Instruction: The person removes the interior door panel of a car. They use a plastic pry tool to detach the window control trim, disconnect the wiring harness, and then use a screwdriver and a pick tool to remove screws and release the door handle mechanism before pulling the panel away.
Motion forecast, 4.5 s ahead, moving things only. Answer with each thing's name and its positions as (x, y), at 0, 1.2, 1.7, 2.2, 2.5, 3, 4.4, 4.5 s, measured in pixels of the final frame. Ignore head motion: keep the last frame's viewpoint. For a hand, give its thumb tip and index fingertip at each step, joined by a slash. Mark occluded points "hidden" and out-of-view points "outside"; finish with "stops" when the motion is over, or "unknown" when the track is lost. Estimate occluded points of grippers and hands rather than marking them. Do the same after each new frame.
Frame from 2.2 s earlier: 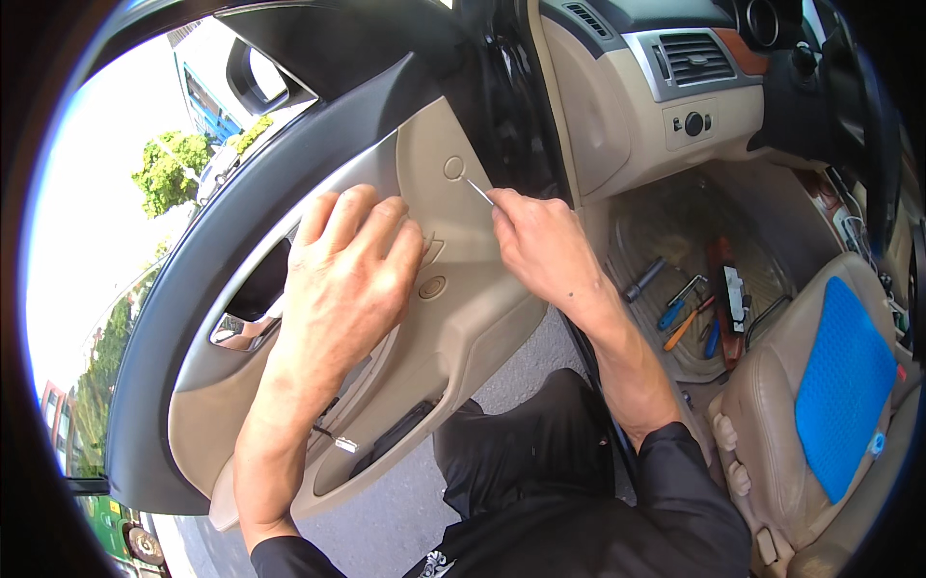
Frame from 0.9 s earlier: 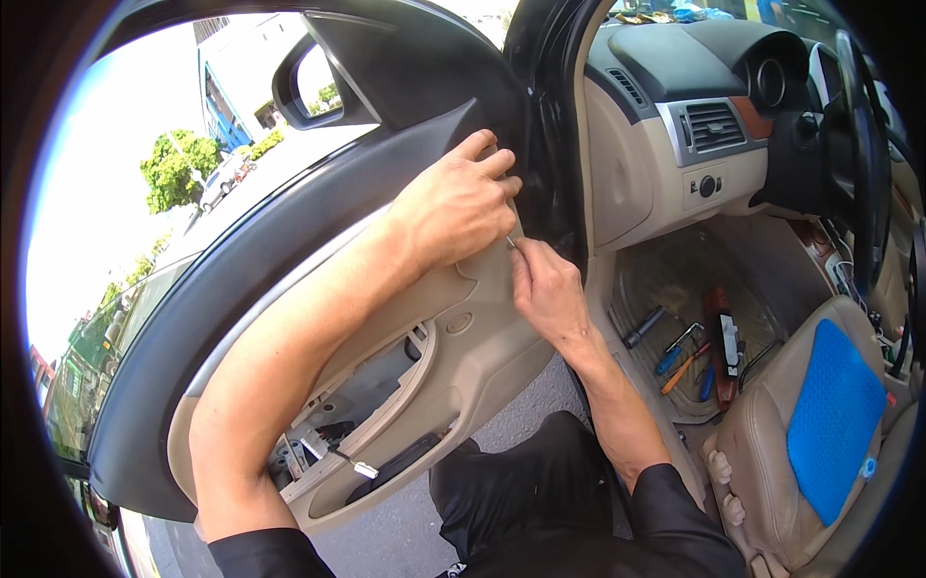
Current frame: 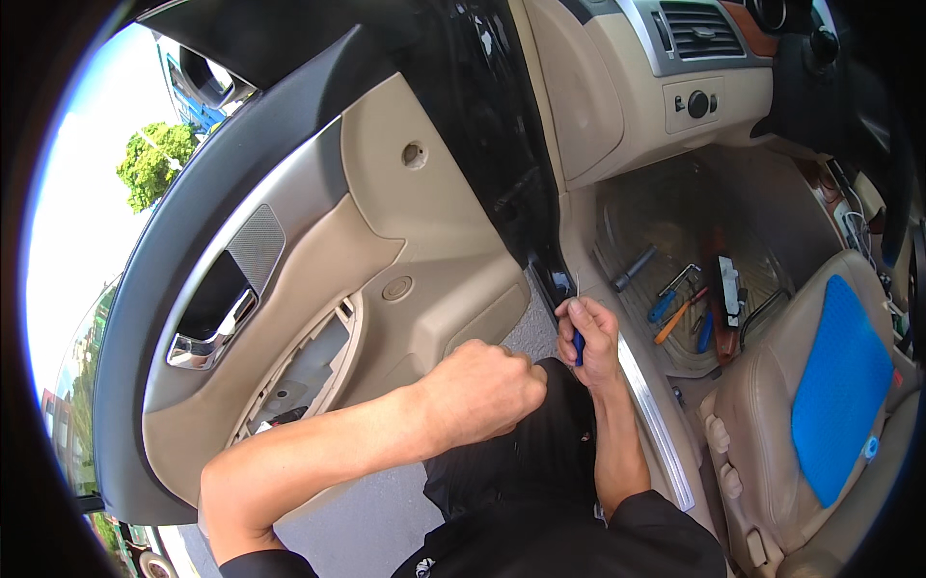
small blue-handled pick screwdriver: (579, 335) (733, 303) (733, 297) (709, 303) (706, 306) stops
red-handled screwdriver: (697, 296) (697, 296) (697, 296) (697, 296) (697, 296) (697, 296) (603, 249) (575, 233)
left hand: (500, 392)/(506, 380) (642, 241)/(640, 248) (621, 244)/(623, 252) (536, 412)/(536, 409) (483, 433)/(484, 432) (489, 435)/(488, 432) (504, 429)/(502, 423) (496, 438)/(494, 432)
right hand: (573, 301)/(560, 315) (691, 323)/(691, 330) (691, 325)/(691, 334) (692, 336)/(702, 335) (708, 329)/(717, 323) (674, 363)/(679, 356) (595, 278)/(635, 257) (563, 266)/(607, 239)

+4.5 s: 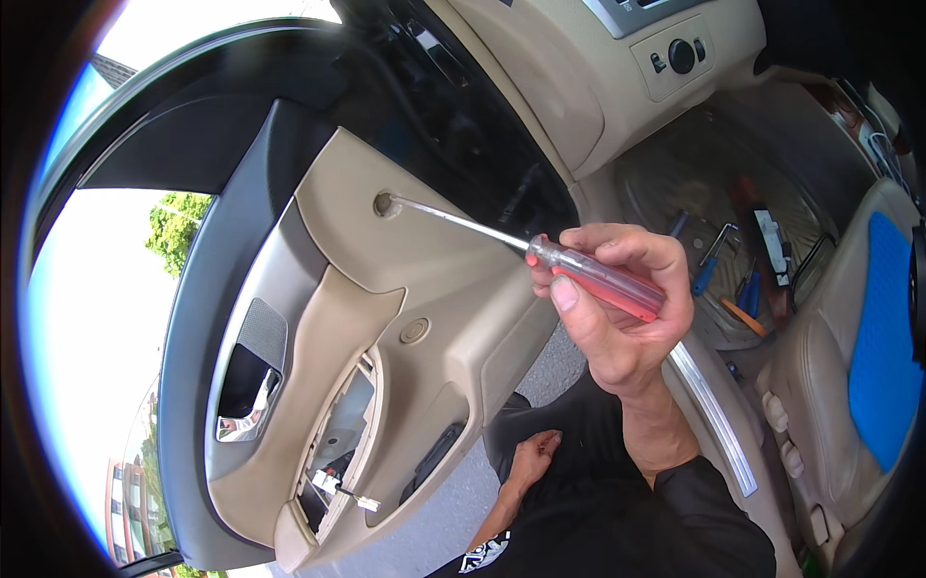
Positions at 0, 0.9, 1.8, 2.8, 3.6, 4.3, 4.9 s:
red-handled screwdriver: (558, 260) (519, 258) (510, 269) (485, 249) (497, 241) (479, 232) (477, 233)
left hand: (557, 438)/(556, 433) (554, 448)/(551, 442) (550, 446)/(547, 441) (550, 446)/(547, 441) (547, 451)/(543, 448) (542, 379)/(541, 359) (483, 288)/(392, 247)
right hand: (560, 292)/(603, 252) (523, 278)/(553, 250) (517, 285)/(541, 263) (470, 312)/(521, 226) (487, 296)/(522, 227) (501, 288)/(526, 242) (496, 302)/(521, 263)

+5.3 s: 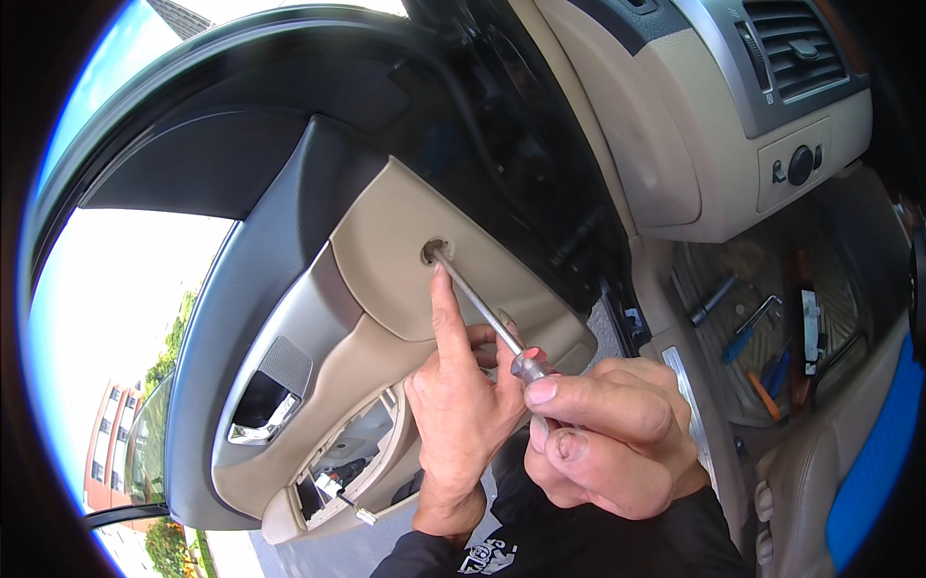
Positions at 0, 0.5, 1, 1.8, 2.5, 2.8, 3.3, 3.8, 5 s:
red-handled screwdriver: (532, 367) (534, 367) (548, 357) (550, 364) (568, 365) (590, 407) (647, 473) (728, 416) hidden
blue-handled forked clip remover: (783, 368) (783, 368) (783, 368) (783, 368) (783, 368) (783, 368) (783, 368) (798, 405) (709, 498)
left hand: (510, 338)/(426, 268) (507, 342)/(430, 273) (518, 341)/(433, 274) (459, 307)/(521, 303) (479, 310)/(505, 246) (554, 357)/(574, 315) (645, 430)/(653, 428) (711, 357)/(712, 348) (598, 446)/(599, 438)
right hand: (528, 418)/(560, 427) (529, 427)/(566, 421) (544, 421)/(587, 408) (559, 410)/(584, 411) (550, 405)/(606, 369) (631, 453)/(650, 394) (756, 385)/(763, 383) (760, 372)/(767, 366) (762, 408)/(754, 417)

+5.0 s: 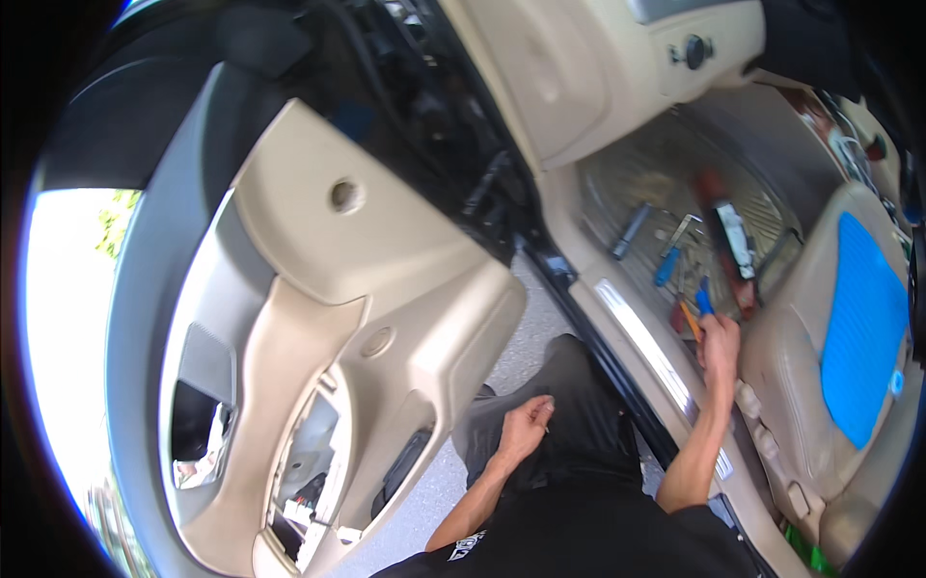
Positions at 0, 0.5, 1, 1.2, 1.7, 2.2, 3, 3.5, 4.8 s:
blue-handled forked clip remover: (703, 296) (513, 329) (449, 310) (437, 279) (437, 236) (438, 227) (430, 223) (429, 199) (467, 240)
left hand: (551, 403)/(550, 396) (498, 448)/(496, 441) (509, 441)/(506, 434) (512, 436)/(508, 430) (509, 436)/(506, 430) (504, 436)/(501, 430) (505, 438)/(502, 433) (504, 437)/(502, 432) (499, 442)/(496, 434)
right hand: (701, 314)/(697, 324) (521, 338)/(527, 284) (492, 330)/(470, 275) (496, 304)/(471, 259) (505, 253)/(468, 218) (512, 244)/(462, 202) (496, 227)/(447, 192) (503, 207)/(452, 177) (503, 240)/(466, 208)

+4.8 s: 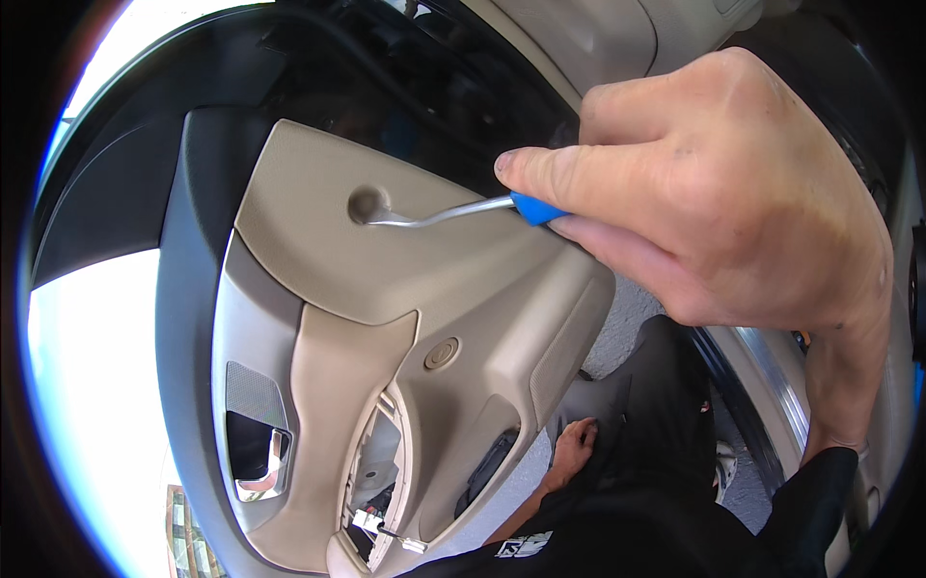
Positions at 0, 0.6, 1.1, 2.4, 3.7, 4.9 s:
small blue-handled pick screwdriver: hidden hidden hidden (797, 225) (512, 227) (442, 264)
blue-handled forked clip remover: (521, 204) (537, 204) (533, 176) hidden (810, 254) (810, 254)
left hand: (594, 429)/(592, 419) (594, 429)/(591, 420) (595, 426)/(594, 418) (592, 421)/(592, 412) (461, 527)/(455, 515) (436, 441)/(406, 484)
right hand: (592, 206)/(537, 166) (586, 216)/(544, 176) (582, 186)/(521, 146) (794, 246)/(809, 230) (520, 240)/(502, 194) (458, 285)/(412, 240)

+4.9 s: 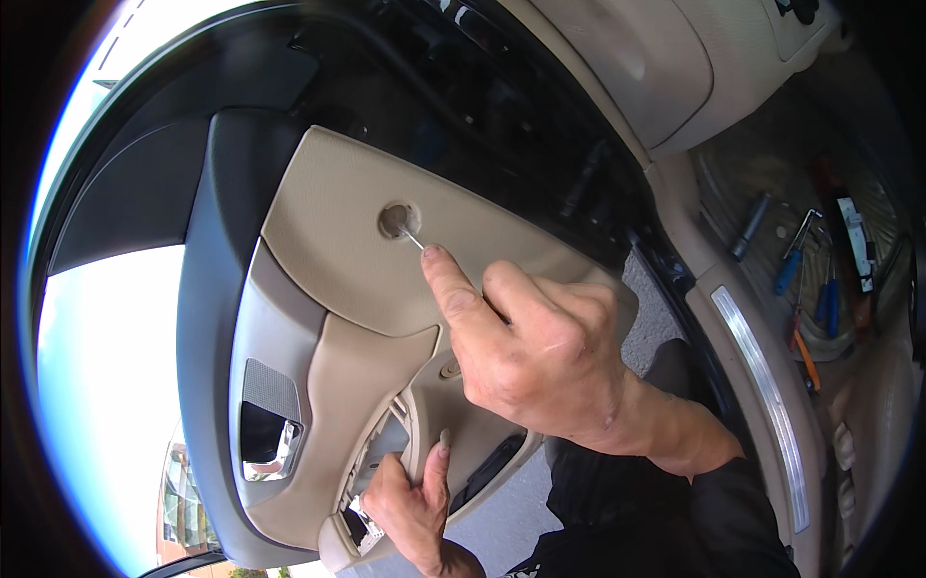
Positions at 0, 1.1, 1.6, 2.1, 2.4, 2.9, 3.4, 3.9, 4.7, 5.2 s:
small blue-handled pick screwdriver: (470, 289) (493, 294) (416, 243) (422, 232) (429, 231) (426, 224) (456, 235) (458, 237) (458, 228) (460, 242)
right hand: (484, 304)/(442, 257) (492, 294)/(450, 253) (480, 316)/(458, 276) (504, 283)/(477, 253) (484, 268)/(464, 229) (505, 272)/(465, 236) (527, 269)/(479, 235) (504, 260)/(465, 232) (518, 247)/(464, 218) (507, 258)/(461, 232)

